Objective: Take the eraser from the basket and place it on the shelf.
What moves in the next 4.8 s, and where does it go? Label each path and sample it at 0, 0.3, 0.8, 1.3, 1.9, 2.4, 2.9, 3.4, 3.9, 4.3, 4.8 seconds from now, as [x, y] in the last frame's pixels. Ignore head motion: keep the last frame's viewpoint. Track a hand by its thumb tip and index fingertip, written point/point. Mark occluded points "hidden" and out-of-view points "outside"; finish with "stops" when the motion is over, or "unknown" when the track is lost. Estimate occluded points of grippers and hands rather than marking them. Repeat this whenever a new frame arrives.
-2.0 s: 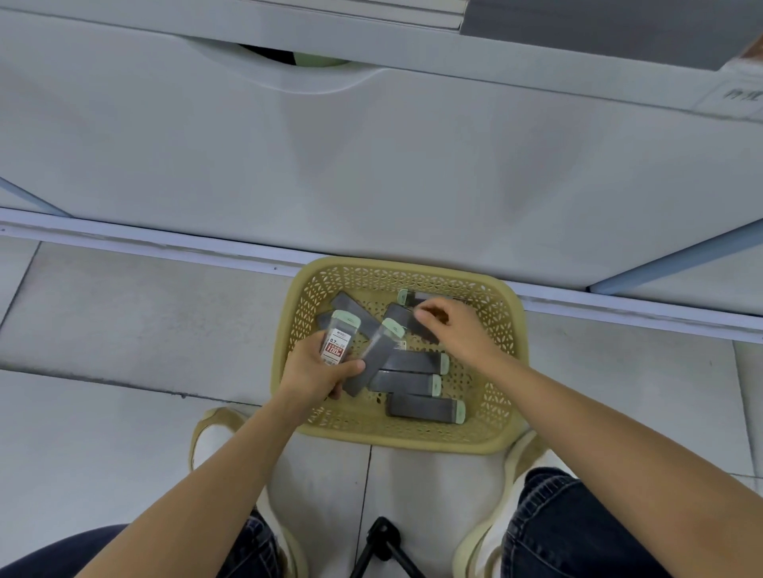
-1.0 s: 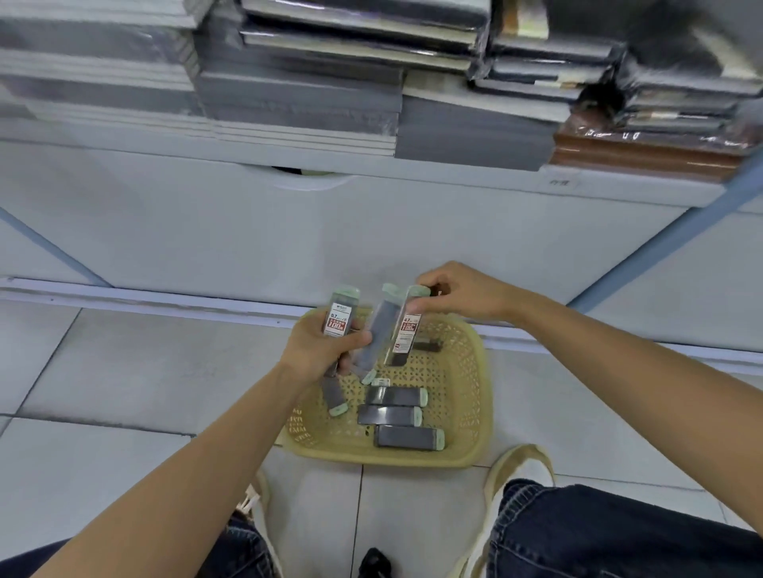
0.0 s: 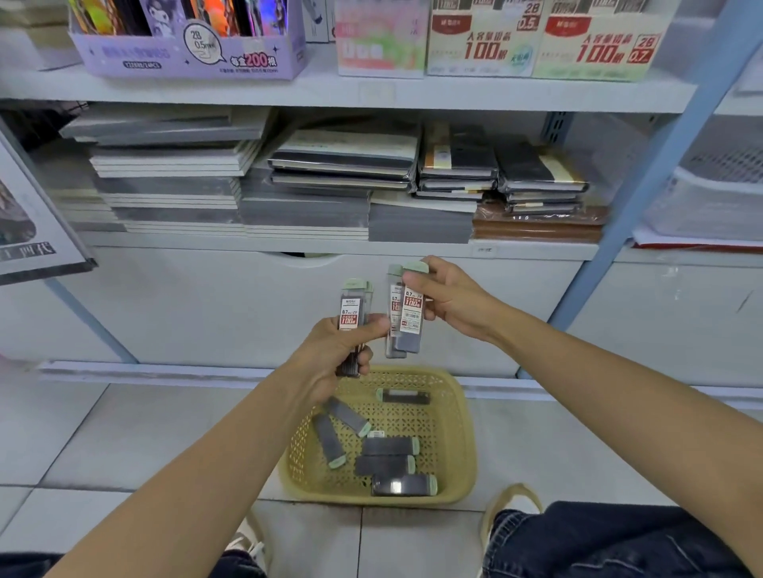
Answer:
green-capped gray case: [352, 319] [372, 275] [461, 77] outside outside outside outside outside outside outside outside
green-capped gray case: [395, 312] [411, 283] outside outside hidden hidden hidden hidden hidden hidden hidden
green-capped gray case: [411, 309] [427, 280] outside outside outside outside outside outside hidden hidden hidden
left hand: [392, 323]/[388, 324] [406, 295]/[398, 292] [475, 66]/[491, 65] outside outside outside outside outside outside outside [552, 46]/outside
right hand: [402, 276]/[407, 275] [412, 251]/[405, 250] outside outside outside outside outside outside outside outside outside

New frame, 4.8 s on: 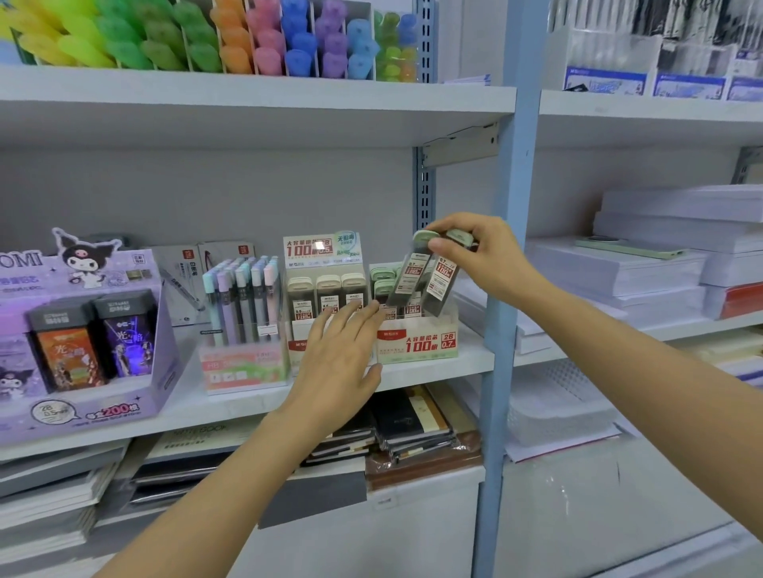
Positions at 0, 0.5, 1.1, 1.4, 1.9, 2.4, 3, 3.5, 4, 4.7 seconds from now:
green-capped gray case: [442, 275] [418, 274] [444, 259] [439, 269] [439, 298] [438, 306] hidden hidden hidden hidden
green-capped gray case: [411, 269] [389, 276] [411, 296] [411, 296] [411, 296] [411, 296] hidden hidden hidden hidden
left hand: [382, 356]/[387, 300] [378, 357]/[386, 303] [388, 358]/[395, 299] [398, 360]/[405, 300] [399, 362]/[405, 302] [372, 391]/[384, 366] outside outside outside outside
right hand: [431, 241]/[424, 233] [395, 243]/[389, 234] [430, 235]/[423, 221] [423, 252]/[422, 240] [426, 290]/[427, 276] [423, 346]/[422, 341] outside outside outside outside

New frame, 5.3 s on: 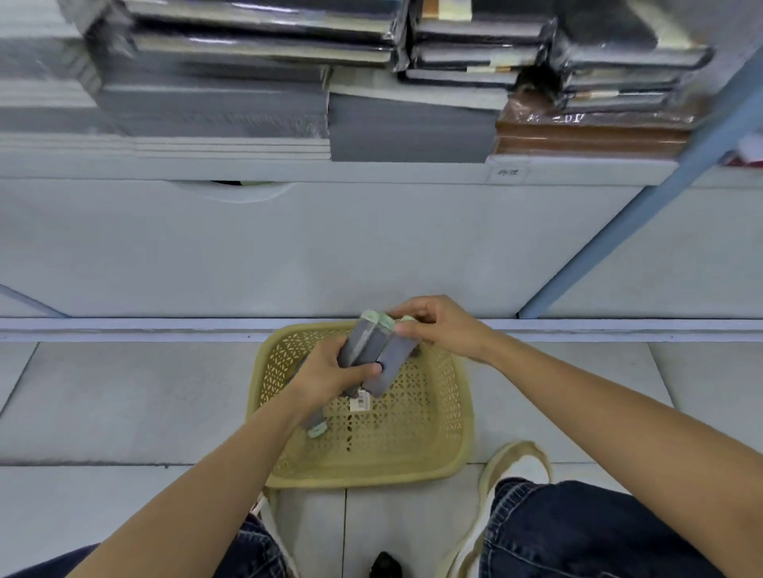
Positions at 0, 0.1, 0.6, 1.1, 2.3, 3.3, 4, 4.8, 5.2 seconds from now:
green-capped gray case: [358, 338] [363, 324] [394, 319] [401, 323] [384, 290] outside outside hidden hidden
green-capped gray case: [373, 344] [381, 334] [421, 355] [425, 362] [406, 323] hidden hidden hidden hidden
green-capped gray case: [391, 358] [399, 349] [433, 349] [427, 347] [426, 310] hidden hidden hidden hidden
left hand: [378, 370]/[365, 363] [388, 358]/[375, 344] [439, 352]/[419, 328] [444, 381]/[415, 353] [428, 310]/[439, 305] outside outside unknown
right hand: [395, 327]/[387, 317] [400, 315]/[392, 306] [420, 286]/[414, 278] [417, 284]/[407, 295] [425, 270]/[417, 259] unknown

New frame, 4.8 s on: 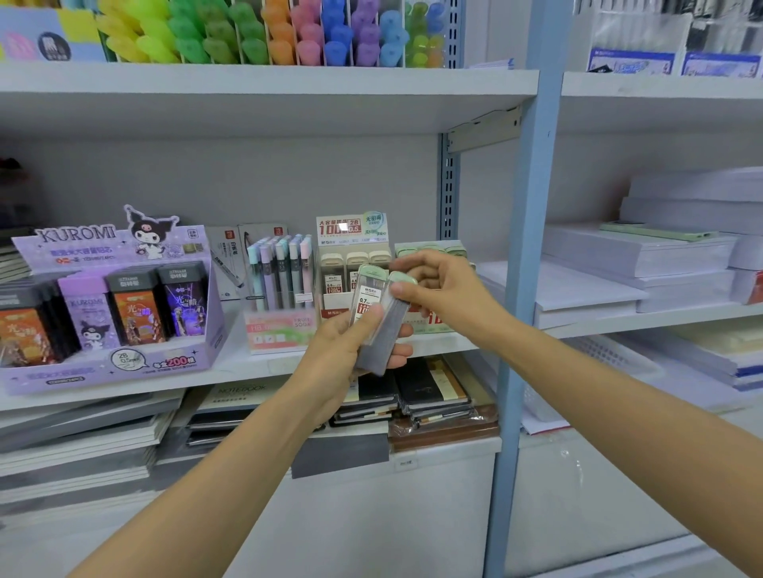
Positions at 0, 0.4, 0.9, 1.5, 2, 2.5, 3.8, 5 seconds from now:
green-capped gray case: [367, 303] [364, 301] [375, 305] [467, 254] [457, 240] hidden hidden hidden
green-capped gray case: [387, 324] [378, 318] [395, 309] [477, 254] [466, 240] [446, 274] hidden hidden
left hand: [380, 302]/[393, 305] [375, 309]/[387, 315] [396, 316]/[403, 315] [411, 331]/[415, 282] [412, 337]/[415, 278] [414, 336]/[419, 285] outside outside
right hand: [391, 286]/[389, 268] [383, 273]/[387, 266] [403, 290]/[400, 258] [488, 232]/[484, 227] [481, 221]/[476, 212] [446, 260]/[438, 244] outside outside

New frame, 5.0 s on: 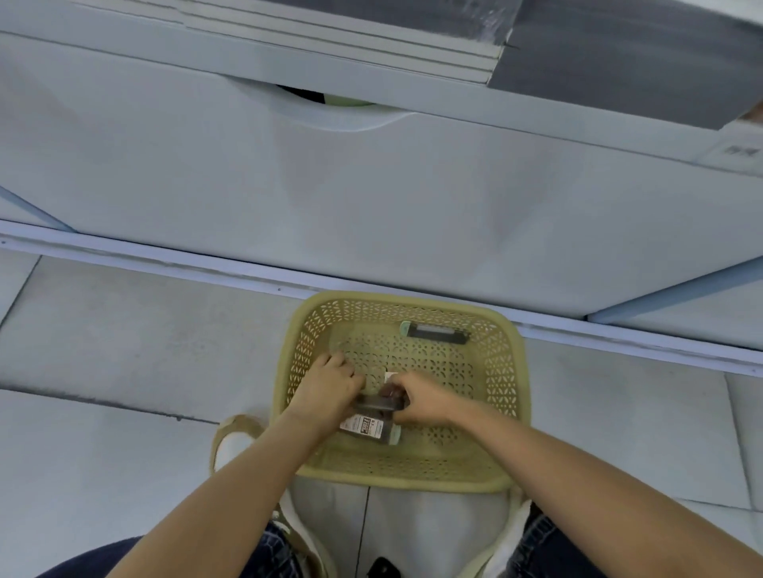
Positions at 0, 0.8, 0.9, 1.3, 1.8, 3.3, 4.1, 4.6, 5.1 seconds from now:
green-capped gray case: [374, 403] [360, 378] [361, 380] [377, 380] [355, 365] hidden hidden hidden hidden
green-capped gray case: [367, 427] [360, 437] [366, 436] [384, 414] [371, 387] hidden hidden hidden hidden
green-capped gray case: [434, 333] [434, 333] [434, 333] [434, 333] [421, 369] hidden hidden hidden hidden
left hand: [354, 400]/[360, 376] [352, 385]/[356, 383] [355, 386]/[357, 385] [391, 404]/[385, 399] [375, 377]/[371, 377] unknown
right hand: [390, 415]/[380, 395] [389, 443]/[390, 418] [394, 434]/[391, 420] [401, 373]/[402, 356] [419, 374]/[421, 353] unknown

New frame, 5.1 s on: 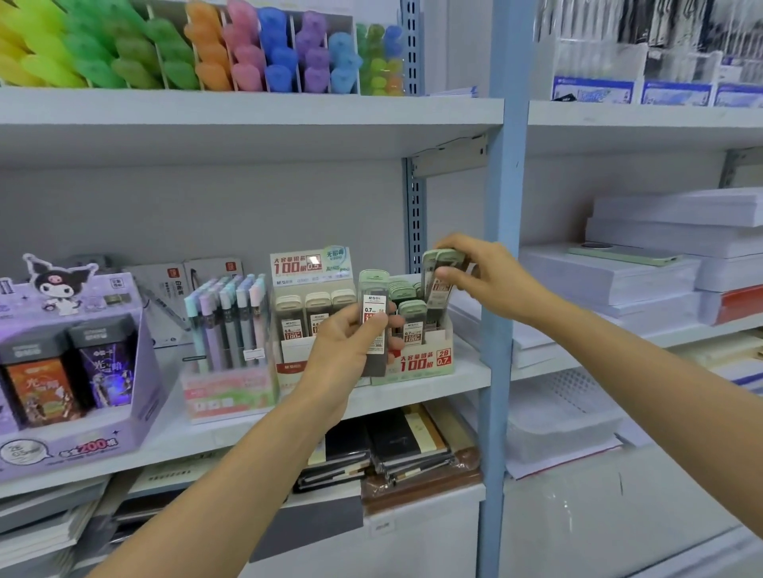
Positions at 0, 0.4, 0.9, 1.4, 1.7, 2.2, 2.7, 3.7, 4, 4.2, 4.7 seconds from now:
green-capped gray case: [373, 319] [382, 324] [398, 325] [470, 277] [444, 287] [429, 303] hidden hidden hidden hidden hidden
green-capped gray case: [430, 284] [424, 299] hidden hidden hidden hidden hidden hidden hidden hidden hidden
green-capped gray case: [442, 287] [434, 305] [433, 312] [433, 312] [433, 312] [433, 312] [433, 312] hidden hidden hidden hidden
purple Kuromi display box: [69, 372] [69, 372] [69, 372] [69, 372] [69, 372] [69, 372] [69, 372] [29, 382] [65, 371] [58, 373] [58, 373]
left hand: [380, 309]/[391, 299] [391, 311]/[400, 300] [407, 317]/[418, 304] [410, 371]/[420, 333] [398, 381]/[409, 336] [397, 384]/[409, 334] [340, 390]/[342, 341] [147, 439]/[152, 402] [183, 435]/[182, 395] [183, 423]/[171, 370] [236, 402]/[202, 346]
right hand: [438, 268]/[431, 255] [424, 294]/[422, 278] [420, 275]/[410, 248] [485, 248]/[478, 243] [451, 259]/[445, 255] [435, 297]/[428, 282] [425, 350]/[429, 324] [234, 377]/[231, 350] [232, 377]/[229, 347] [277, 360]/[285, 321] [304, 372]/[298, 357]

